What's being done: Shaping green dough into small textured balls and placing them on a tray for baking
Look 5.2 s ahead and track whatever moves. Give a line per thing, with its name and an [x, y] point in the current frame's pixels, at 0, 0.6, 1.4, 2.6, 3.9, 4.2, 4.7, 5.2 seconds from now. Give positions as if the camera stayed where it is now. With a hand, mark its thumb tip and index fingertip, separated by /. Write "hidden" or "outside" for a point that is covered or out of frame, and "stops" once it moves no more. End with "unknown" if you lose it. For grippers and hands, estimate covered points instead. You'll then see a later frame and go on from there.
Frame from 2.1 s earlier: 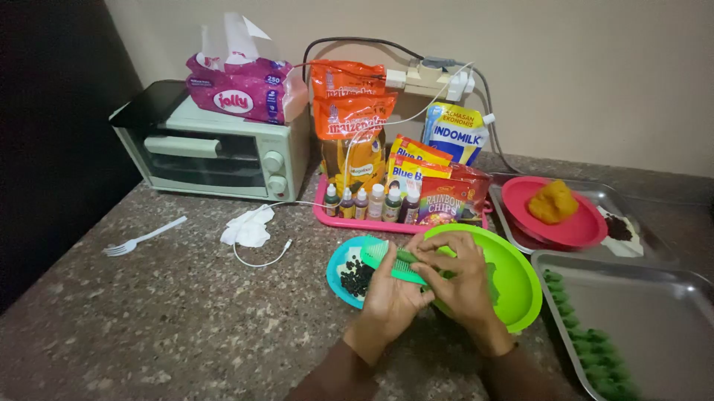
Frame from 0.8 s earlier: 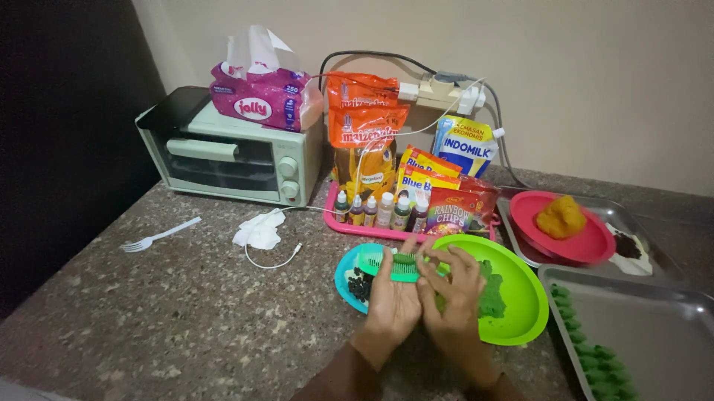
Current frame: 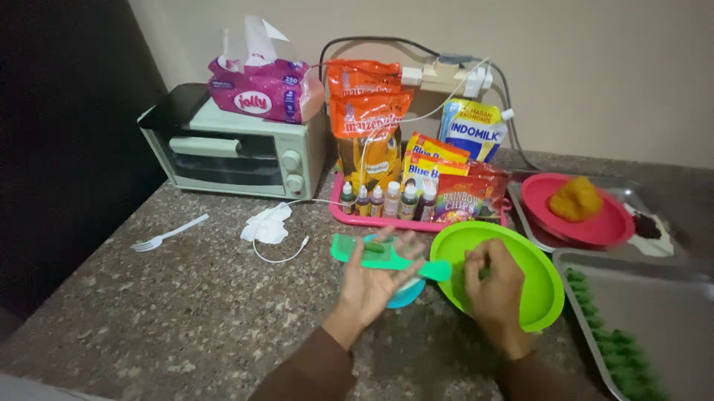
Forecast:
green plastic comb: [388, 258] [352, 245] [340, 241] [340, 242] [342, 243] [348, 245] [373, 261] [382, 266]
small green dough piece: [375, 247] [337, 237] [324, 234] [325, 234] [326, 237] [335, 237] [374, 252] [375, 255]
left hand: [357, 234]/[397, 227] [319, 229]/[351, 214] [308, 226]/[339, 210] [307, 228]/[335, 212] [311, 231]/[337, 215] [317, 231]/[343, 215] [362, 243]/[393, 232] [369, 246]/[404, 246]
right hand: [472, 253]/[476, 265] [399, 283]/[406, 292] [372, 288]/[362, 276] [394, 273]/[398, 275] [398, 270]/[392, 263] [404, 257]/[409, 247] [380, 260]/[384, 255] [377, 262]/[385, 241]

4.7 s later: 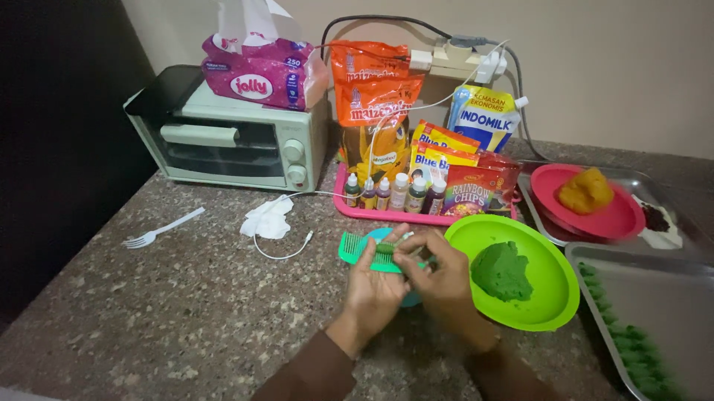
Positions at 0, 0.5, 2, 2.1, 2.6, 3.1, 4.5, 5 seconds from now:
green plastic comb: [385, 256] [394, 262] [353, 238] [351, 239] [401, 269] [408, 278] [400, 272] [457, 284]
small green dough piece: [387, 247] [389, 251] [337, 230] [336, 230] [399, 257] [410, 265] [403, 261] [485, 253]
left hand: [373, 238]/[406, 226] [381, 241]/[418, 241] [320, 222]/[346, 203] [320, 222]/[346, 204] [387, 240]/[421, 239] [403, 253]/[435, 252] [385, 244]/[426, 240] [428, 247]/[466, 247]
right hand: [395, 257]/[400, 251] [391, 259]/[400, 236] [416, 260]/[416, 265] [416, 260]/[417, 266] [420, 251]/[419, 244] [413, 256]/[410, 253] [406, 272]/[407, 260] [493, 262]/[488, 253]

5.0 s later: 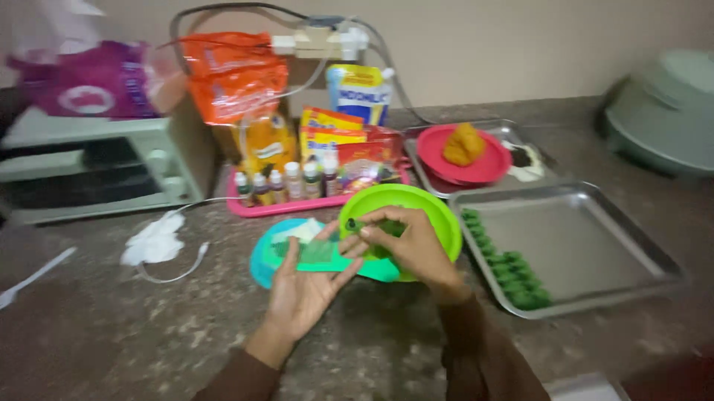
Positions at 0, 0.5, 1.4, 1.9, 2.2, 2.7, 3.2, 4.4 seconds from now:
green plastic comb: [332, 261] [398, 264] [384, 247] [338, 239] [335, 239] [330, 236] [324, 235] [323, 234]
small green dough piece: [355, 225] [504, 230] [500, 250] stops
left hand: [295, 233]/[338, 223] [373, 235]/[410, 233] [356, 221]/[394, 214] [305, 221]/[339, 205] [303, 222]/[336, 207] [295, 221]/[330, 204] [289, 225]/[319, 205] [288, 225]/[318, 204]
right hand: [361, 231]/[358, 224] [509, 236]/[510, 235] [513, 249]/[505, 251] [518, 217]/[517, 229] [514, 247]/[508, 246] [520, 243]/[509, 241] [403, 217]/[402, 213] [405, 203]/[406, 196]

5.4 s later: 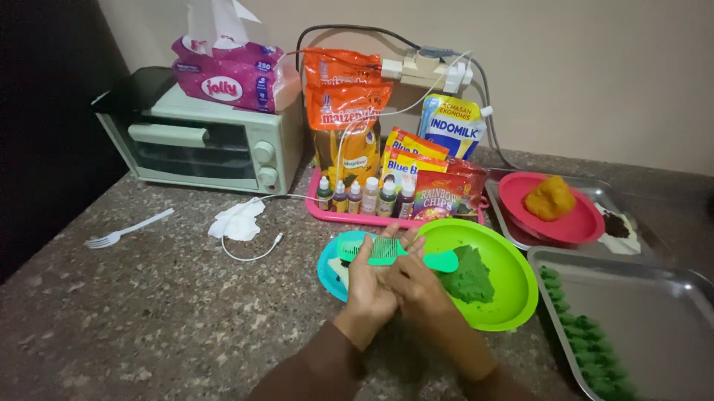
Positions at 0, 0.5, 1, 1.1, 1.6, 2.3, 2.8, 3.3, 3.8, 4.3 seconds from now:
small green dough piece: [421, 261] [379, 271] [381, 274] [380, 274] [382, 273] [382, 272] [393, 270] [390, 278] [390, 282] hidden
left hand: [368, 235]/[396, 226] [363, 228]/[394, 216] [363, 230]/[396, 219] [364, 230]/[397, 219] [366, 231]/[397, 219] [368, 228]/[398, 219] [372, 226]/[406, 218] stops
right hand: [381, 288]/[385, 288] [487, 225]/[478, 216] [479, 250]/[472, 247] [476, 251]/[470, 247] [493, 235]/[495, 229] [387, 276]/[383, 261] [395, 270]/[392, 265] [394, 262]/[408, 228] [412, 259]/[409, 233] [385, 274]/[387, 270]

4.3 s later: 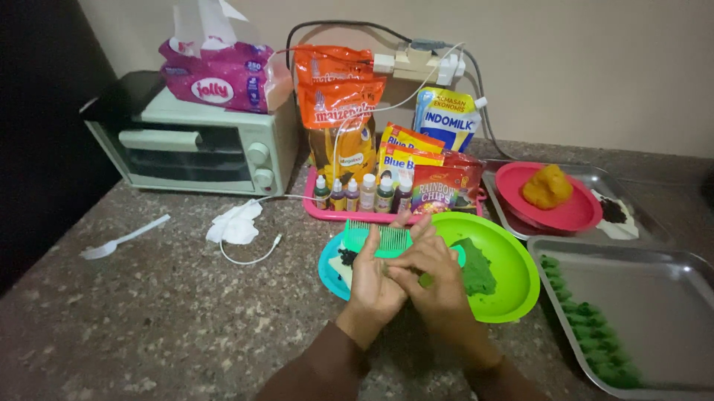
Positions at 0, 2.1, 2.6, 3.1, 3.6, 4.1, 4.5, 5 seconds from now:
green plastic comb: [396, 244] [415, 257] [444, 261] [442, 263] [432, 257] [437, 258] [379, 241] [388, 240]
left hand: [374, 224]/[406, 217] [388, 242]/[391, 210] [359, 226]/[402, 204] [352, 216]/[399, 195] [346, 218]/[380, 196] [350, 228]/[394, 205] [341, 225]/[389, 206] [345, 225]/[397, 210]
right hand: [385, 270]/[387, 266] [373, 217]/[362, 179] [367, 219]/[366, 185] [360, 225]/[363, 185] [367, 216]/[375, 184] [370, 227]/[371, 190] [389, 250]/[387, 223] [399, 241]/[385, 219]

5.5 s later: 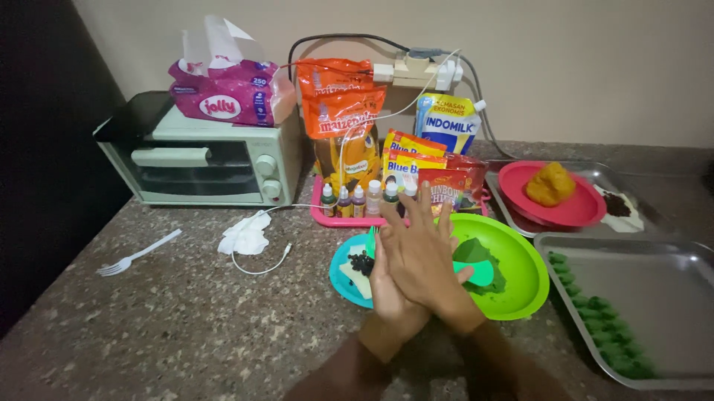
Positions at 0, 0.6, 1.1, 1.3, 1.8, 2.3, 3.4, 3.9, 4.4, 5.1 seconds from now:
green plastic comb: [464, 271] [413, 254] [407, 250] [409, 250] [408, 249] [410, 253] [401, 247] [341, 226] [344, 226] [357, 233]
small green dough piece: hidden hidden [409, 243] [409, 244] [410, 253] hidden [398, 236] [326, 218] [327, 219] [357, 222]
left hand: [375, 239]/[399, 213] [399, 235]/[449, 229] [390, 230]/[421, 214] [387, 232]/[420, 216] [387, 231]/[429, 221] [401, 234]/[450, 227] [376, 223]/[408, 210] [303, 211]/[330, 194] [304, 211]/[333, 193] [338, 210]/[370, 196]
right hand: [384, 227]/[379, 205] [412, 188]/[413, 171] [428, 220]/[419, 203] [404, 256]/[409, 232] [406, 259]/[407, 243] [412, 202]/[410, 203] [430, 242]/[424, 232] [399, 266]/[396, 265] [393, 272]/[397, 271] [375, 228]/[374, 221]

